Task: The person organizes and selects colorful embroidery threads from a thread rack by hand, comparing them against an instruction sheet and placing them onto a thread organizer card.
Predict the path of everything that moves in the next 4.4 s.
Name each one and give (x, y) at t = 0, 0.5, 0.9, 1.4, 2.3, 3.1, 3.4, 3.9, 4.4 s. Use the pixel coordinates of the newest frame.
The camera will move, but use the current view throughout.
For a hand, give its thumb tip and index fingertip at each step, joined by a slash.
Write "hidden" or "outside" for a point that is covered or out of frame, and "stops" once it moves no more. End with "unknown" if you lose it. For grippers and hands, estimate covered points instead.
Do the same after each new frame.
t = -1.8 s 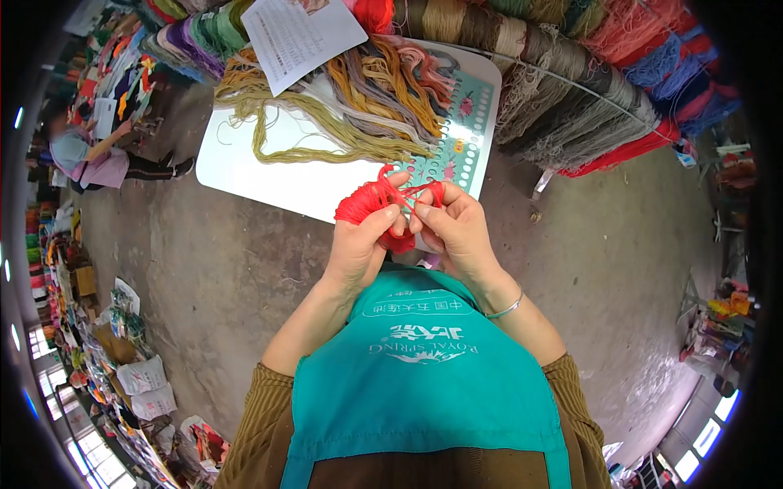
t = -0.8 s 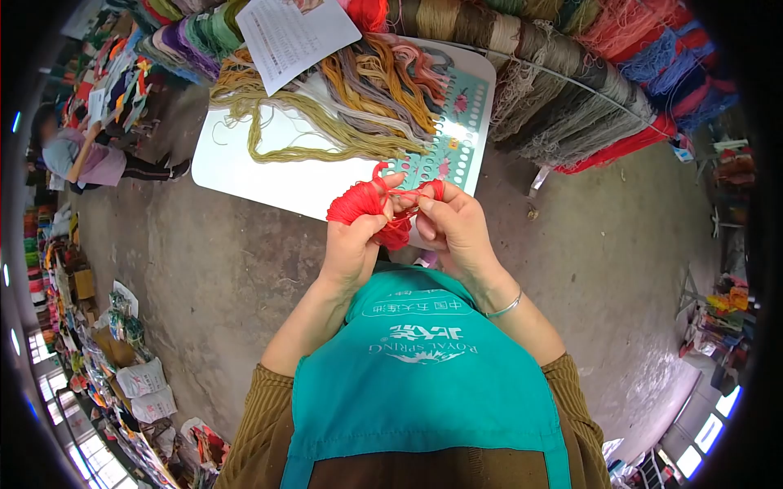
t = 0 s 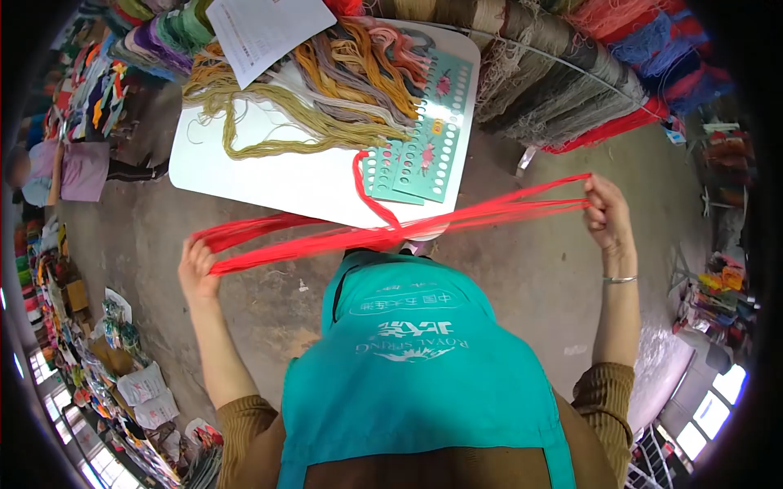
red embroidery thread skein: (223, 241) (189, 277) (253, 232) (327, 180) (334, 165) (306, 156) (314, 154) (345, 159) (221, 191)
bunch of red thread strands: (526, 203) (621, 227) (499, 181) (395, 183) (408, 161) (378, 160) (386, 160) (391, 165) (279, 162)
left hand: (185, 240)/(187, 246) (148, 255)/(154, 258) (222, 229)/(241, 181) (374, 177)/(376, 173) (373, 158)/(377, 153) (347, 146)/(354, 161) (354, 140)/(364, 157) (385, 161)/(387, 165) (189, 150)/(193, 146)
right hand: (596, 179)/(592, 189) (660, 221)/(661, 222) (496, 184)/(493, 189) (379, 192)/(385, 194) (394, 153)/(397, 150) (389, 156)/(395, 152) (382, 155)/(396, 152) (381, 153)/(392, 146) (382, 165)/(394, 150)

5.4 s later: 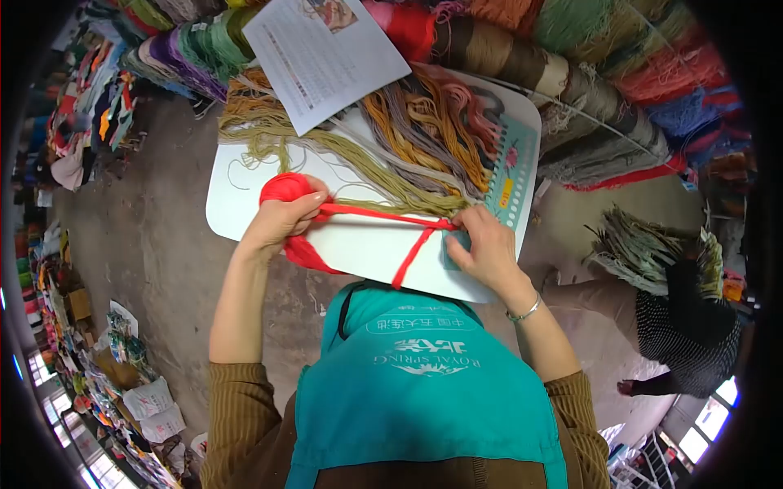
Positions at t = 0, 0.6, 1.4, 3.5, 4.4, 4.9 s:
red embroidery thread skein: (288, 191) (219, 265) (361, 340) (435, 289) stops
bunch of red thread strands: (373, 214) (331, 207) stops
left hand: (324, 196)/(325, 193) (191, 265)/(200, 260) (359, 349)/(377, 348) (468, 290)/(457, 259) (463, 292)/(455, 261) (460, 293)/(453, 259)
right hand: (455, 239)/(461, 227) (449, 239)/(458, 225) (462, 250)/(464, 241) (485, 293)/(484, 296) (484, 291)/(483, 293) unknown

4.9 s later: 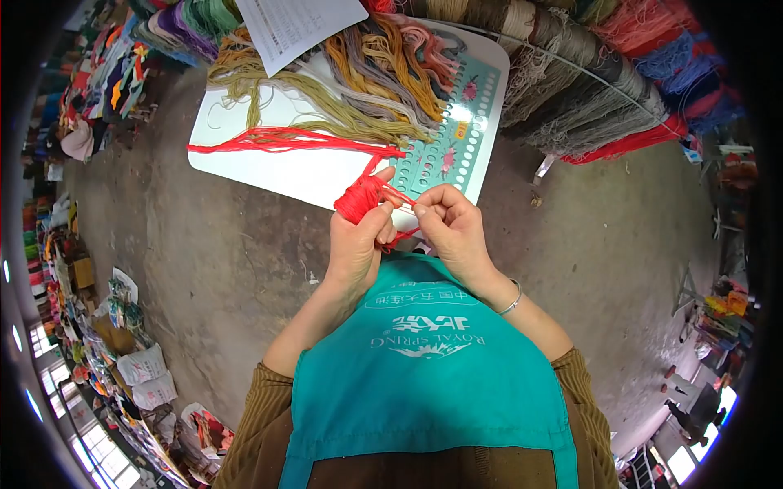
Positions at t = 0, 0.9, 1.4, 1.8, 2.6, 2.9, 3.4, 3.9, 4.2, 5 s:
red embroidery thread skein: (360, 198) (361, 198) (361, 197) (359, 198) (358, 198) (361, 203) (364, 276) (326, 351) (328, 355) (332, 344)
left hand: (389, 205)/(387, 173) (389, 207)/(387, 172) (378, 206)/(391, 176) (393, 199)/(391, 175) (392, 201)/(386, 174) (389, 207)/(386, 182) (353, 263)/(370, 258) (339, 356)/(374, 345) (343, 371)/(378, 356) (352, 361)/(383, 345)

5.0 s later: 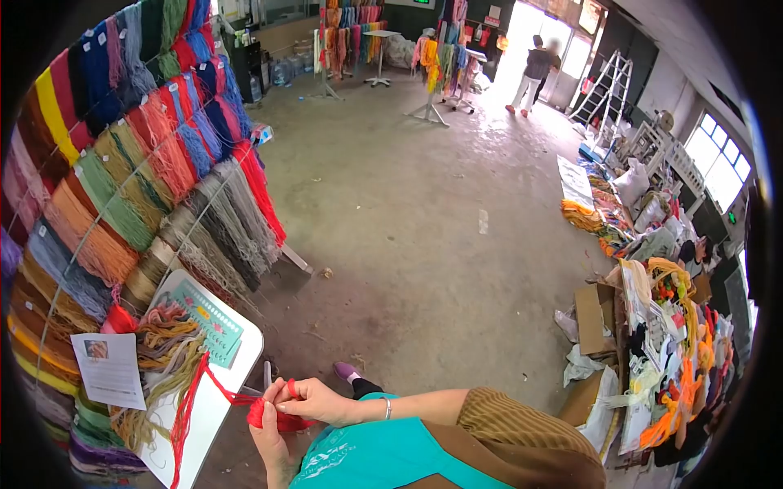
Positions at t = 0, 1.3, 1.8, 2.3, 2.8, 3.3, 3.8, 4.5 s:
red embroidery thread skein: (259, 414) (247, 407) (243, 400) (246, 391) (242, 398) (240, 401) stops
left hand: (266, 403)/(274, 385) (260, 401)/(250, 382) (259, 394)/(249, 376) (261, 390)/(255, 371) (260, 388)/(253, 372) (259, 390)/(251, 374) (249, 390)/(245, 375) (250, 397)/(249, 382)
right hand: (280, 405)/(281, 410) (272, 395)/(273, 397) (273, 383)/(274, 386) stops

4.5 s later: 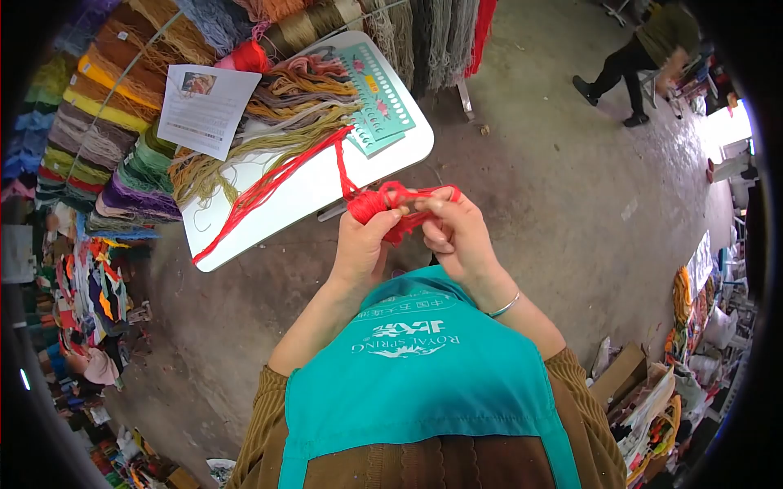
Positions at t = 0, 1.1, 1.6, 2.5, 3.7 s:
left hand: (396, 210)/(405, 191) (403, 207)/(405, 182) (405, 211)/(397, 181) (406, 209)/(401, 179) (412, 216)/(404, 178)

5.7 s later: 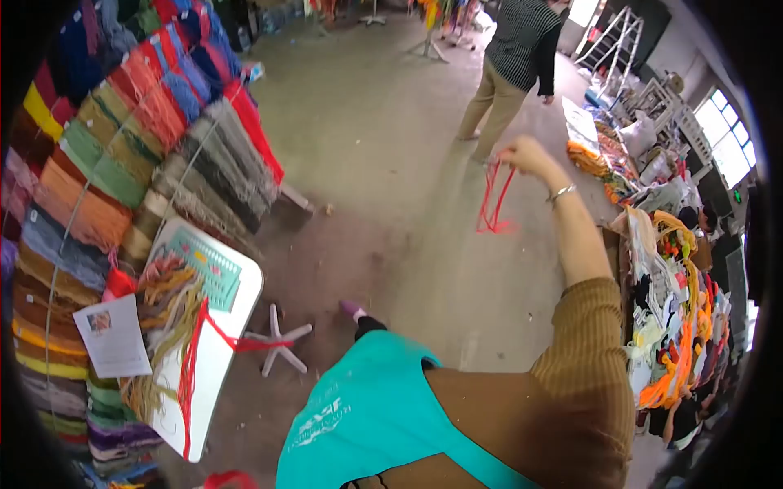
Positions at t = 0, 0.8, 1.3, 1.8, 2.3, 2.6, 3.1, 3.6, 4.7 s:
red embroidery thread skein: (229, 480) (213, 434) (263, 372) (295, 367) (400, 358) (430, 376) (481, 392) (341, 406) (197, 321)
bunch of red thread strands: (494, 196) (359, 227) (310, 345) (423, 212) (609, 219) (636, 235) (565, 264) (372, 350) (205, 269)
left hand: outside (234, 427)/(241, 417) (297, 354)/(306, 360) (317, 361)/(324, 362) (420, 349)/(419, 356) (408, 376)/(394, 336) (492, 355)/(495, 344) (370, 358)/(364, 348) (191, 292)/(201, 289)
right hand: (501, 158)/(505, 161) (346, 197)/(340, 187) (321, 355)/(326, 342) (457, 189)/(452, 203) (633, 204)/(627, 211) (650, 209)/(645, 217) (564, 275)/(559, 278) (383, 361)/(380, 364) (204, 269)/(207, 270)

